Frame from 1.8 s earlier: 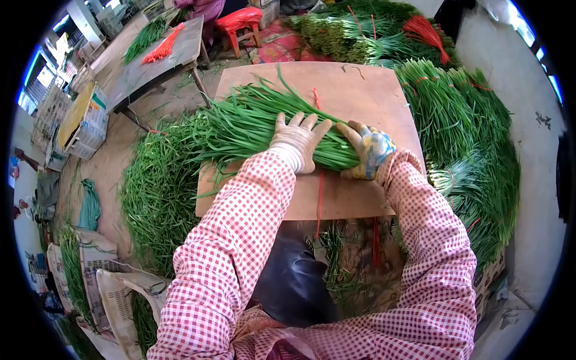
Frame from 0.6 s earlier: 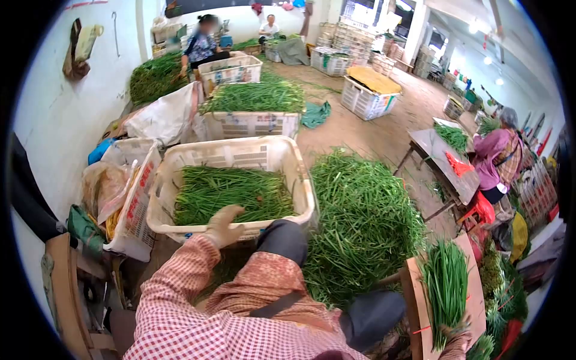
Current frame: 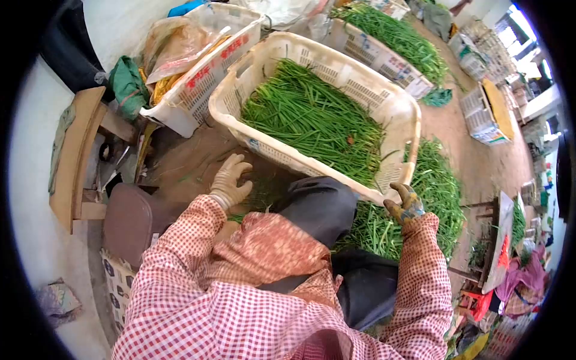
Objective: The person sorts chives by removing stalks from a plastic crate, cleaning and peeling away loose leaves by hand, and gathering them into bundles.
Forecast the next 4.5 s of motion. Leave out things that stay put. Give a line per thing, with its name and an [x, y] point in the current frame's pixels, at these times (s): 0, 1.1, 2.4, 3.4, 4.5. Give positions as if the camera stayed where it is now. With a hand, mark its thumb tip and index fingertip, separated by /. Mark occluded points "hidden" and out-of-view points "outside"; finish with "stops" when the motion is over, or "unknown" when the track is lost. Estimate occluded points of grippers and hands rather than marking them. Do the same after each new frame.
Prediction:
bunch of green chives: hidden [260, 138] [300, 106] [345, 127] [507, 227]
left hand: [250, 184]/[248, 164] [229, 102]/[229, 88] [306, 100]/[296, 89] [347, 139]/[340, 114] [403, 283]/[424, 270]
right hand: [388, 203]/[394, 186] [273, 146]/[272, 135] [297, 139]/[306, 116] [341, 105]/[358, 93] unknown

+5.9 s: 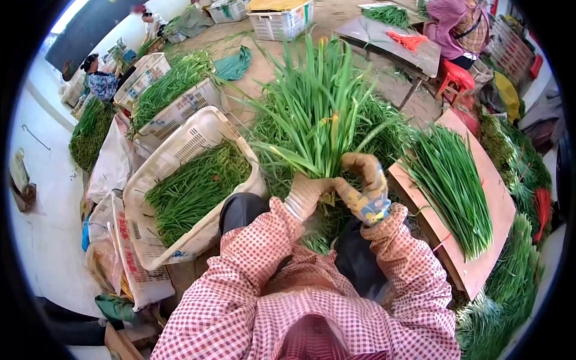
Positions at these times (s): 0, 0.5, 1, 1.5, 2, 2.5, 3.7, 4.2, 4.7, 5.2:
bunch of green chives: [321, 126] [337, 130] [335, 123] [316, 122] [302, 143] [299, 142] [302, 134] [305, 124] [303, 128] [283, 118]
few loose chive leaves: hidden hidden [287, 153] [297, 243] [299, 188] [310, 176] [318, 135] [268, 249] [257, 221] hidden
left hand: [339, 181]/[330, 158] [342, 201]/[333, 171] [315, 151]/[329, 152] [316, 182]/[318, 161] [293, 218]/[302, 193] [293, 218]/[300, 195] [300, 210]/[301, 177] [306, 195]/[304, 164] [301, 190]/[296, 161] [264, 174]/[281, 157]
right hand: [337, 182]/[346, 158] [335, 168]/[344, 157] [318, 178]/[323, 154] [331, 240]/[328, 235] [330, 190]/[331, 174] [333, 191]/[336, 179] [359, 149]/[356, 142] [284, 251]/[277, 235] [271, 228]/[265, 210] [359, 210]/[359, 200]

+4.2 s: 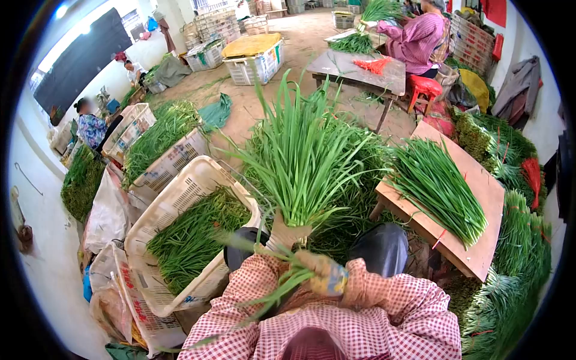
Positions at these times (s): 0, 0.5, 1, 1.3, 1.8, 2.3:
bunch of green chives: [297, 162] [296, 166] [278, 159] [285, 184] [298, 253] [321, 251]
few loose chive leaves: [284, 274] [272, 250] hidden hidden hidden hidden
left hand: [308, 223]/[301, 197] [303, 220]/[294, 196] [269, 210]/[281, 193] [266, 245]/[281, 221] [248, 278]/[253, 272] [290, 257]/[280, 213]
right hand: [299, 273]/[290, 261] [285, 253]/[277, 240] [356, 227]/[355, 219] [352, 208]/[346, 203] [304, 225]/[278, 218] [331, 225]/[303, 219]

